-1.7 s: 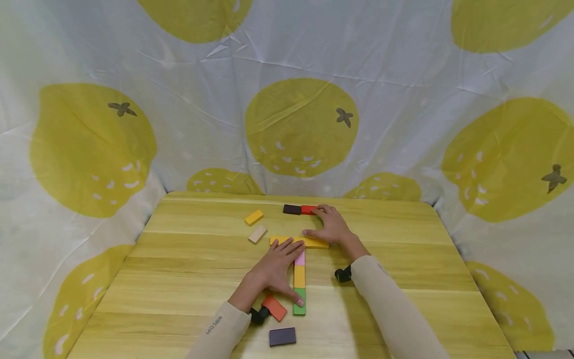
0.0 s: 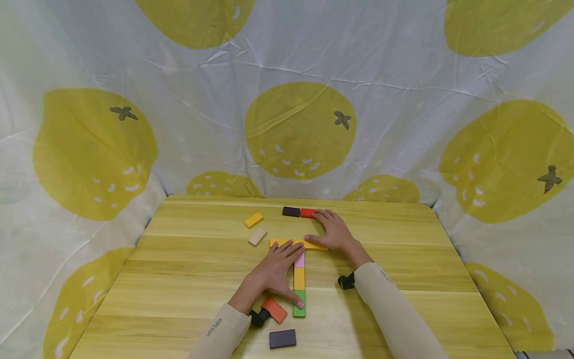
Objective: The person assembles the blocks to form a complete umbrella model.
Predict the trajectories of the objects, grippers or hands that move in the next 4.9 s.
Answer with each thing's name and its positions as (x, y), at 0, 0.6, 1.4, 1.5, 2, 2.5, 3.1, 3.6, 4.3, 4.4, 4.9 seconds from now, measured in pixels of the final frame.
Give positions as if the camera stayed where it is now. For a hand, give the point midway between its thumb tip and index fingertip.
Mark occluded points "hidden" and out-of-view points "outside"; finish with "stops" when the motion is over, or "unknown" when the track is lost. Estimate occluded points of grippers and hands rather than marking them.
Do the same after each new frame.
right hand: (304, 225) (304, 226) (315, 231) stops

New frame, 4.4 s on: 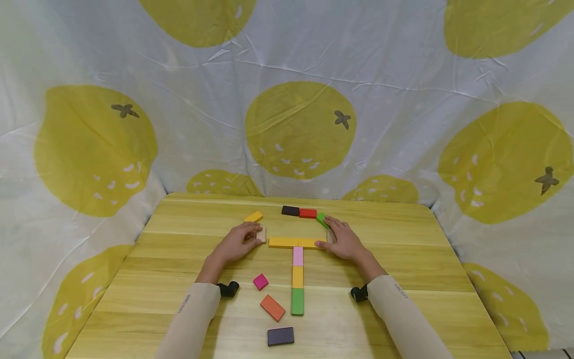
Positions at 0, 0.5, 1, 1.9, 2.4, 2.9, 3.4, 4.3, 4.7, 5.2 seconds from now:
short yellow block: (254, 217) (254, 217) (254, 217) (254, 217) (254, 217) (253, 217) (254, 218) (269, 217) (271, 218) (275, 218)

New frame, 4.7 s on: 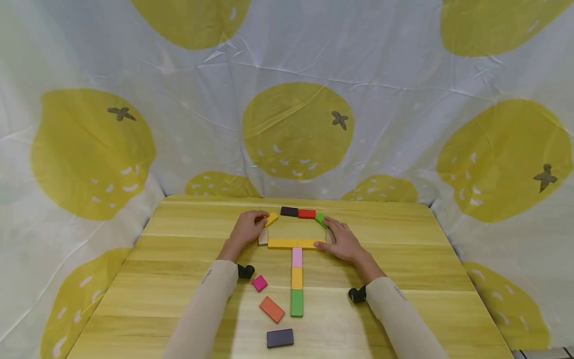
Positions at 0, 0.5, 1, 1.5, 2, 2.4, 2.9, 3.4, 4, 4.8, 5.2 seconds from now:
left hand: (262, 218) (264, 219) (264, 219) (264, 219) (264, 218) (275, 217) (285, 224) stops

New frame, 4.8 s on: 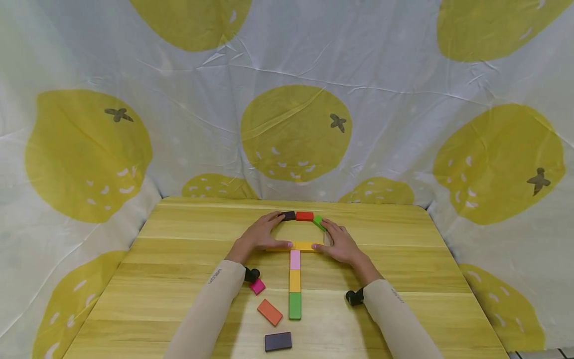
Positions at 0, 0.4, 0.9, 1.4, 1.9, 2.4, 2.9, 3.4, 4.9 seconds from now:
right hand: (312, 234) (311, 234) (311, 234) (311, 234) (312, 233) (317, 237) (306, 262) (289, 282) unknown

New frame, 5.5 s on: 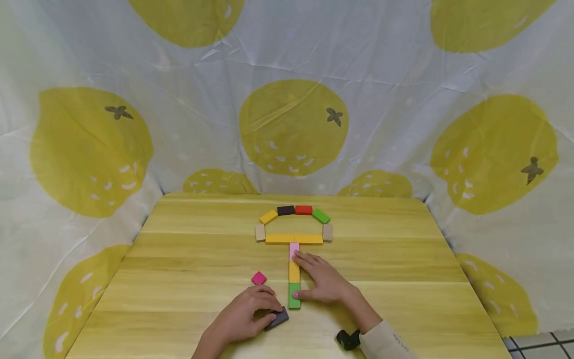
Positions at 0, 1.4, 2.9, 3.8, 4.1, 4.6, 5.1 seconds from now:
orange block: (266, 299) (266, 299) (266, 299) (264, 302) (264, 302) (262, 304) (259, 312)
left hand: (274, 317) (280, 318) (284, 319) (270, 303) (265, 303) (261, 304) (260, 315)

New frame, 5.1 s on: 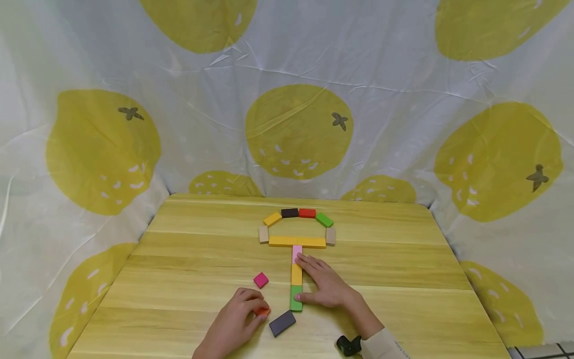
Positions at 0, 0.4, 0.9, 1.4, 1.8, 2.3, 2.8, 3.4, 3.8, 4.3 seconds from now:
left hand: (262, 316) (262, 318) (264, 326) (266, 329) (266, 330) (267, 330) (260, 305) (258, 282) (255, 285) (253, 288)

